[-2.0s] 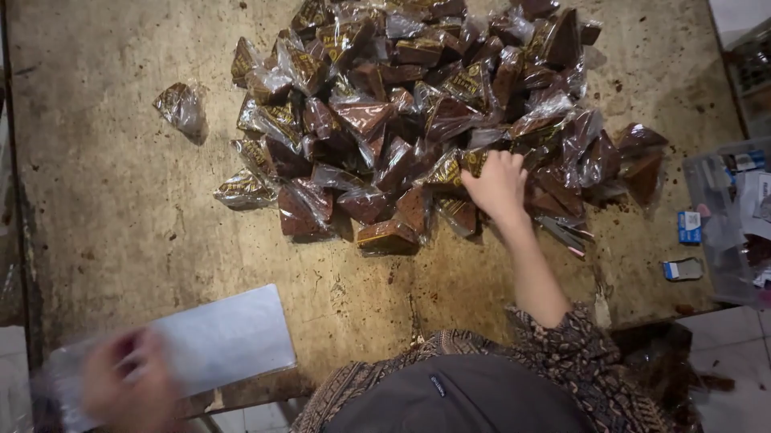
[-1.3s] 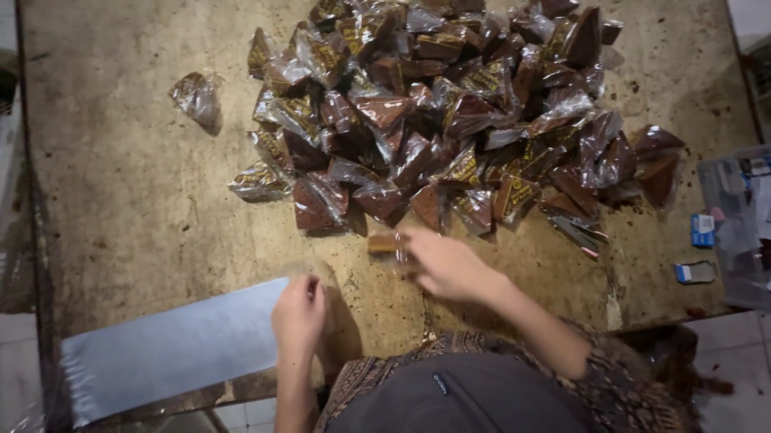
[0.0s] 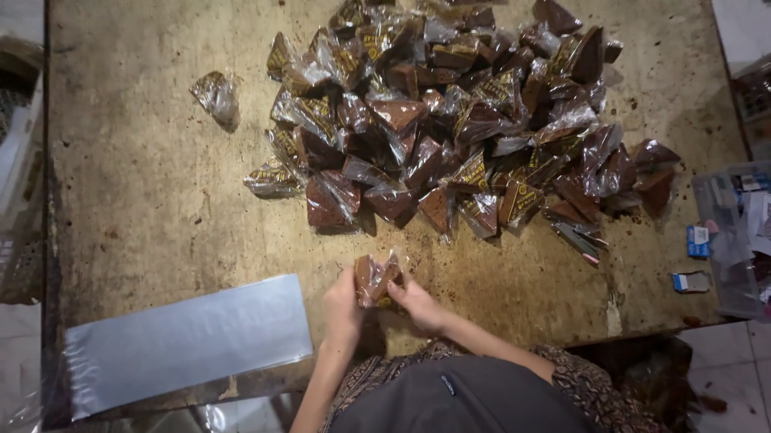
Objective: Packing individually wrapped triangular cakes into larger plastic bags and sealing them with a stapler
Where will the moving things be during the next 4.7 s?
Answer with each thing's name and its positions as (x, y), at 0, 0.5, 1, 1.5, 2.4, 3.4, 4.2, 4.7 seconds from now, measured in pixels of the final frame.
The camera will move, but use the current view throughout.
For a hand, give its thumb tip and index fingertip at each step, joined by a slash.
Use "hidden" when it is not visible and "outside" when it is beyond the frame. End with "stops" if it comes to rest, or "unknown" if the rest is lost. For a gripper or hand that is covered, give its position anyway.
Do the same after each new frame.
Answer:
clear plastic bag: hidden hidden hidden hidden (334, 268) (335, 249) (339, 248) (333, 240)
wrapped triangular cake: (367, 280) (431, 262) (435, 277) (444, 272) (440, 319) (403, 260) (397, 267) hidden
wrapped triangular cake: (388, 277) (445, 255) (448, 267) (458, 263) (465, 326) hidden hidden hidden
wrapped triangular cake: (520, 202) (520, 202) (520, 202) (520, 202) (520, 202) (520, 202) (542, 212) (499, 245)
left hand: (372, 288)/(364, 282) (265, 288)/(252, 275) (344, 274)/(358, 279) (375, 288)/(382, 280) (408, 313)/(436, 276) (418, 289)/(434, 256) (376, 136)/(384, 108) (458, 292)/(436, 247)
right hand: (384, 288)/(376, 274) (424, 293)/(413, 251) (443, 304)/(422, 267) (469, 292)/(433, 273) (463, 318)/(446, 276) (422, 282)/(425, 253) (530, 221)/(543, 208) (477, 263)/(517, 232)

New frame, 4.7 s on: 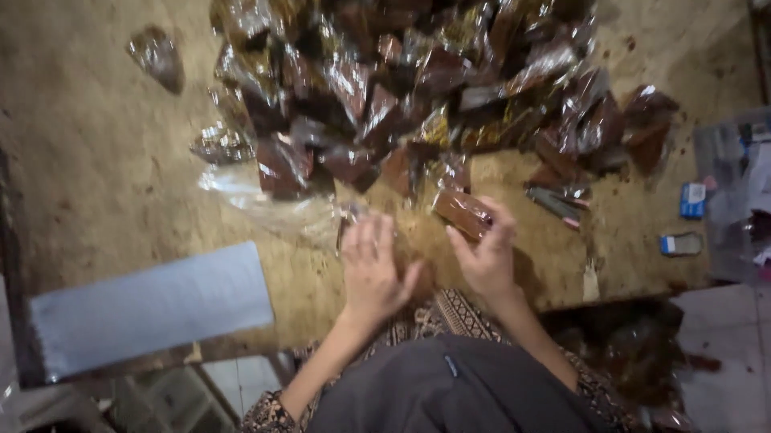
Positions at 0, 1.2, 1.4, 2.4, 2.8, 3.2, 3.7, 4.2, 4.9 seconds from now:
clear plastic bag: (289, 210) (297, 206) (295, 207) (275, 206) (275, 206) (281, 209) (291, 212) (329, 216) (281, 228)
wrapped triangular cake: (463, 213) (373, 228) (363, 227) hidden hidden hidden hidden hidden hidden
wrapped triangular cake: (449, 172) (449, 172) (449, 172) (414, 249) (387, 232) (419, 230) (371, 252) hidden hidden
wrapped triangular cake: (313, 132) (313, 132) (313, 132) (298, 161) (346, 211) hidden hidden hidden hidden
left hand: (421, 263)/(392, 217) (361, 250)/(372, 218) (355, 264)/(373, 222) (281, 193)/(300, 172) (352, 225)/(352, 176) (370, 250)/(335, 206) (352, 247)/(355, 220) (351, 274)/(380, 245) (375, 268)/(349, 218)
right hand: (441, 233)/(482, 198) (383, 224)/(402, 217) (380, 236)/(392, 236) (419, 275)/(412, 236) (389, 259)/(390, 223) (430, 251)/(406, 226) (362, 276)/(362, 252) (389, 261)/(377, 242) (486, 153)/(489, 141)

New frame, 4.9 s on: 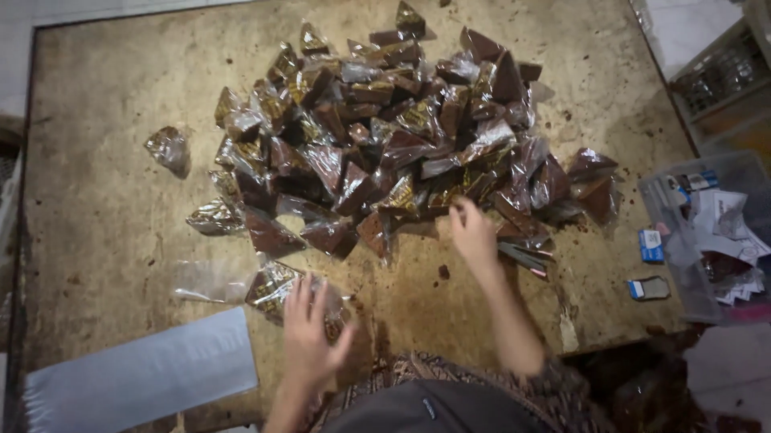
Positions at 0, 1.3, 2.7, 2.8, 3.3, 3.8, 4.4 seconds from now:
clear plastic bag: (265, 289) (288, 298) (255, 278) (252, 278) (264, 266) (280, 285) (300, 300)
wrapped triangular cake: (451, 198) (367, 285) (398, 297) (390, 325) (360, 313) (341, 300) hidden
left hand: (353, 323)/(326, 276) (345, 218)/(366, 165) (329, 305)/(327, 288) (330, 303)/(327, 287) (337, 302)/(334, 295) (351, 306)/(353, 296) (396, 321)/(399, 313)
right hand: (451, 211)/(454, 200) (371, 309)/(366, 281) (404, 326)/(397, 304) (406, 348)/(389, 328) (357, 328)/(361, 301) (342, 299)/(342, 296) (340, 354)/(317, 337)

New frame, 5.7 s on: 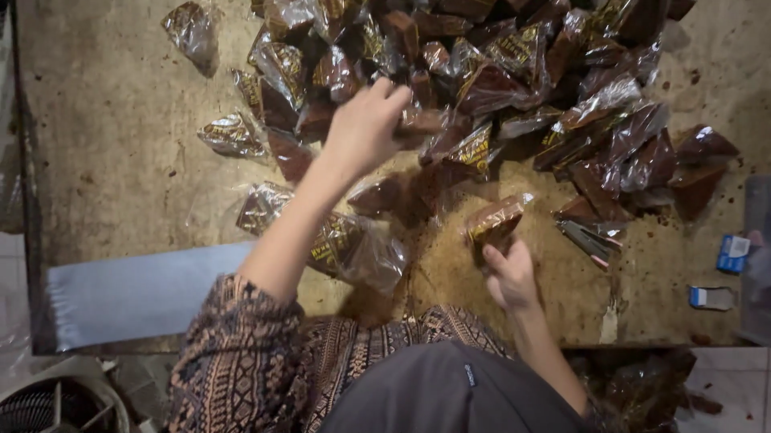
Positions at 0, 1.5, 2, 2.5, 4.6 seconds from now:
clear plastic bag: (325, 238) (303, 226) (273, 211) (312, 214) (464, 282)
left hand: (401, 133)/(398, 113) (387, 287)/(393, 269) (358, 261)/(356, 239) (410, 323)/(412, 321) (432, 273)/(411, 297)
right hand: (485, 249)/(488, 224) (374, 281)/(376, 255) (354, 264)/(347, 250) (333, 275)/(349, 220) (506, 300)/(520, 243)

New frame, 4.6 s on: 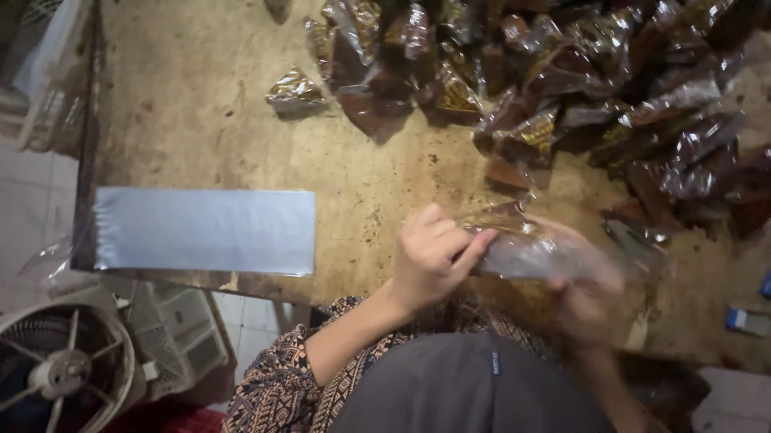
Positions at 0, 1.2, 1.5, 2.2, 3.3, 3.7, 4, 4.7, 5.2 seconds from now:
clear plastic bag: (524, 247) (503, 263) (496, 266) (479, 270) (490, 249) (487, 245) (491, 241) (487, 244) (428, 245)
metal stapler with pink tips: (632, 241) (632, 241) (632, 241) (632, 241) (621, 264) (574, 266) (587, 267) (584, 265) (610, 228)
left hand: (490, 234)/(462, 258) (512, 276)/(517, 268) (493, 296)/(506, 287) (465, 314)/(461, 272) (497, 239)/(493, 211) (518, 270)/(506, 251) (515, 285)/(505, 282) (525, 290)/(514, 281) (385, 234)/(383, 232)
right hand: (552, 279)/(574, 226) (510, 295)/(516, 261) (513, 299)/(514, 286) (486, 300)/(483, 286) (620, 260)/(625, 245) (563, 269)/(559, 247) (592, 264)/(577, 252) (603, 284)/(560, 258) (598, 231)/(617, 205)

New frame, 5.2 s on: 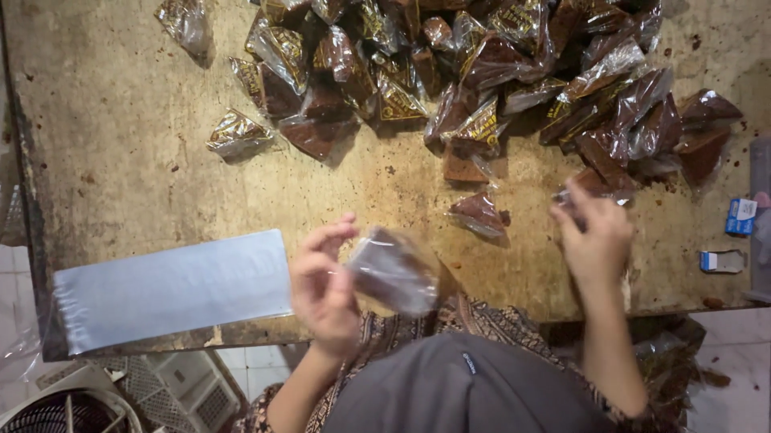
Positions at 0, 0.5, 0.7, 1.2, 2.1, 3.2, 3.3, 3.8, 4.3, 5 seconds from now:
clear plastic bag: (392, 271) (456, 278) (529, 260) hidden hidden hidden hidden hidden hidden hidden
clear plastic bag: hidden hidden hidden (172, 286) (179, 291) (285, 223) (290, 224) (304, 223) (285, 219) (274, 213)
metal stapler with pink tips: (571, 204) (576, 231) stops
wrapped triangular cake: (478, 213) (478, 213) (478, 213) (478, 213) (550, 189) (543, 177) stops
wrapped triangular cake: (476, 127) (476, 127) (476, 127) (476, 127) (551, 224) (481, 225) (488, 242) (426, 278) (413, 283) hidden
wrapped triangular cake: (466, 166) (466, 166) (466, 166) (466, 166) (466, 166) (463, 224) (469, 244) (407, 278) (396, 279) (343, 228)
left hand: (347, 269)/(344, 267) (432, 302)/(428, 231) (330, 242)/(320, 226) (288, 285)/(274, 289) (271, 286)/(272, 289) (376, 257)/(381, 221) (382, 261)/(382, 224) (387, 264)/(394, 261) (374, 266)/(384, 244) (376, 251)/(383, 222)
right hand: (561, 209)/(573, 180) (441, 335)/(466, 220) (459, 305)/(485, 221) (519, 198)/(508, 162) (568, 195)/(548, 189) (485, 211)/(472, 195) (500, 223)/(474, 220) (441, 278)/(403, 253) (417, 277)/(385, 247) (379, 268)/(371, 228)

